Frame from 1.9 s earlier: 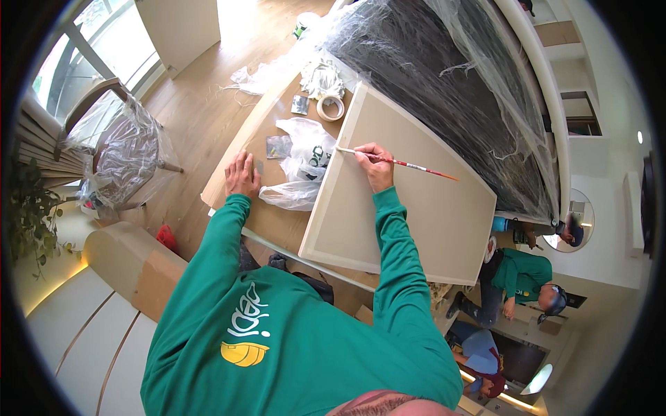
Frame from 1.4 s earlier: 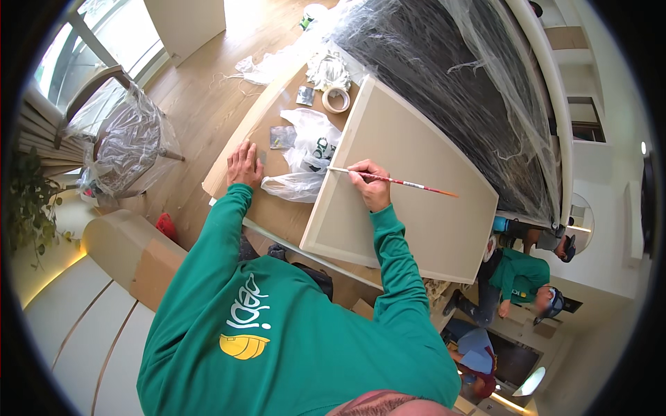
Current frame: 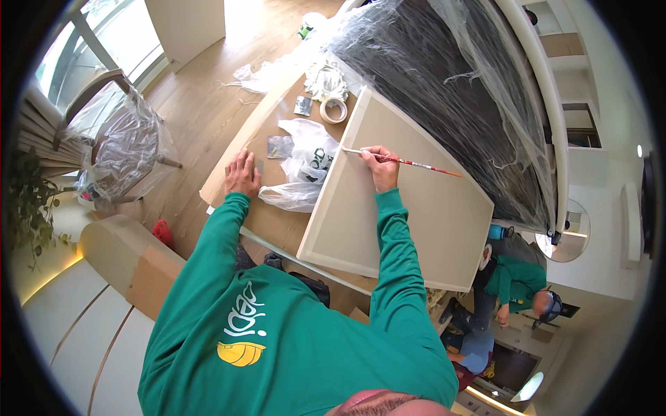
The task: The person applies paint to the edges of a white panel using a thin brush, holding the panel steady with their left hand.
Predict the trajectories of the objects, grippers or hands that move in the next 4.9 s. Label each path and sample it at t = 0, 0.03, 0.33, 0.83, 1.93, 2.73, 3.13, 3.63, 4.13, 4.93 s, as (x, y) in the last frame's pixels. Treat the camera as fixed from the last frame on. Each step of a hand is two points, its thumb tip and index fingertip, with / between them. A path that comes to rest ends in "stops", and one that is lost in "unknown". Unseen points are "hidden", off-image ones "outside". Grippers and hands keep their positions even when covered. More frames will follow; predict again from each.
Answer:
thin red paintbrush: (403, 161) (403, 161) (404, 158) (401, 170) (393, 189) (393, 188) (404, 158) (404, 157) (405, 154) (381, 243)
right hand: (366, 147)/(366, 146) (366, 147)/(365, 147) (366, 144)/(365, 143) (359, 162)/(358, 161) (351, 184)/(350, 183) (352, 178)/(351, 177) (365, 145)/(365, 144) (363, 148)/(363, 147) (366, 144)/(366, 142) (339, 242)/(338, 241)

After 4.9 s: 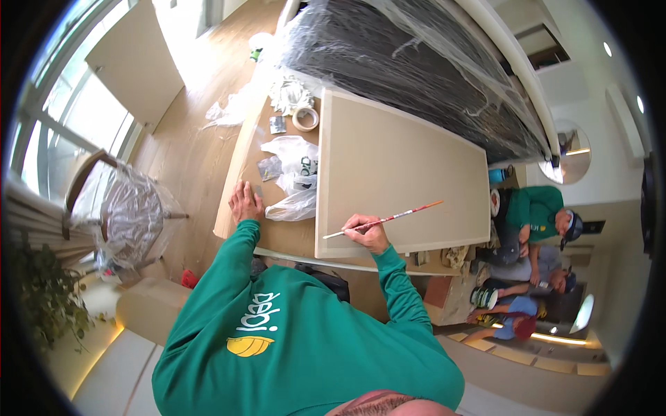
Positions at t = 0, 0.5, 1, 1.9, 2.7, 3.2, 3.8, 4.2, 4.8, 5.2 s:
thin red paintbrush: (384, 219) (429, 297) (422, 267) (456, 272) (380, 109) (379, 107) (375, 98) (378, 99) (377, 110) (378, 110)
left hand: (256, 196)/(246, 182) (232, 200)/(217, 188) (223, 283)/(208, 277) (230, 177)/(217, 170) (240, 169)/(233, 172) stops
right hand: (346, 232)/(346, 231) (428, 272)/(430, 269) (413, 254)/(413, 255) (462, 254)/(460, 248) (350, 99)/(348, 97) (344, 105)/(342, 103) (343, 92)/(342, 90) (343, 93)/(342, 92) (344, 106)/(342, 105) (343, 107)/(341, 105)

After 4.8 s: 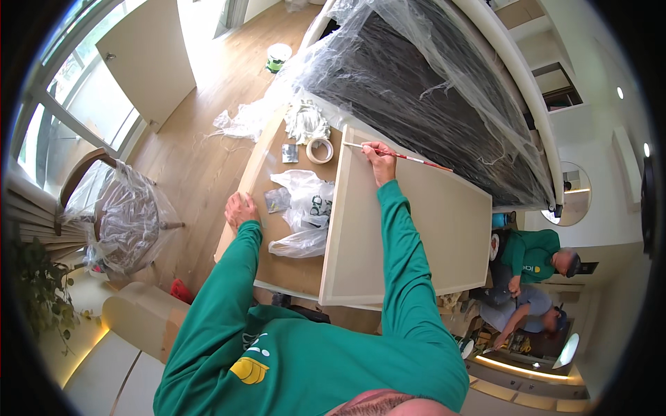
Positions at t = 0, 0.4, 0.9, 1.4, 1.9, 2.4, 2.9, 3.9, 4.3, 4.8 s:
thin red paintbrush: (399, 156) (399, 156) (398, 175) (397, 163) (401, 147) (402, 145) (402, 136) (394, 194) (394, 198) (403, 146)
right hand: (365, 147)/(363, 145) (364, 147)/(363, 145) (367, 169)/(363, 169) (364, 162)/(362, 166) (366, 138)/(365, 140) (367, 138)/(365, 140) (368, 125)/(367, 126) (358, 193)/(356, 195) (359, 195)/(357, 197) (371, 132)/(369, 132)

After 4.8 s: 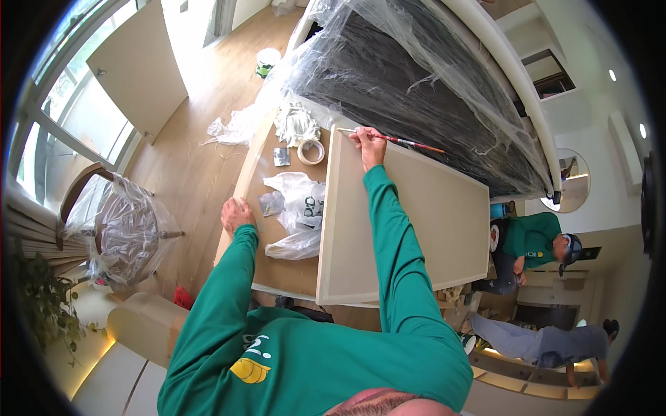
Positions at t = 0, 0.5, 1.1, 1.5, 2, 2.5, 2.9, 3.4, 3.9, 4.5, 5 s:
thin red paintbrush: (391, 139) (424, 273) (423, 330) (423, 299) (426, 307) (457, 316) (487, 302) (510, 269) (505, 284) (478, 300) (487, 296)
large off-white panel: (407, 218) (407, 218) (407, 218) (407, 218) (407, 218) (407, 218) (407, 218) (414, 212) (421, 207) (442, 229) (445, 230)
left hand: (241, 199)/(234, 200) (237, 194)/(232, 197) (185, 247)/(178, 247) (235, 321)/(228, 320) (281, 307)/(273, 305) (414, 315)/(410, 312) (461, 227)/(464, 217) (447, 201)/(444, 185) (449, 204)/(449, 190) (472, 240)/(479, 217) (470, 250)/(477, 229)
right hand: (358, 128)/(356, 129) (413, 253)/(409, 249) (420, 311)/(419, 310) (413, 287)/(413, 287) (418, 295)/(417, 294) (460, 312)/(460, 310) (486, 295)/(487, 292) (501, 265)/(500, 262) (502, 271)/(501, 267) (477, 288)/(474, 285) (485, 285)/(483, 281)

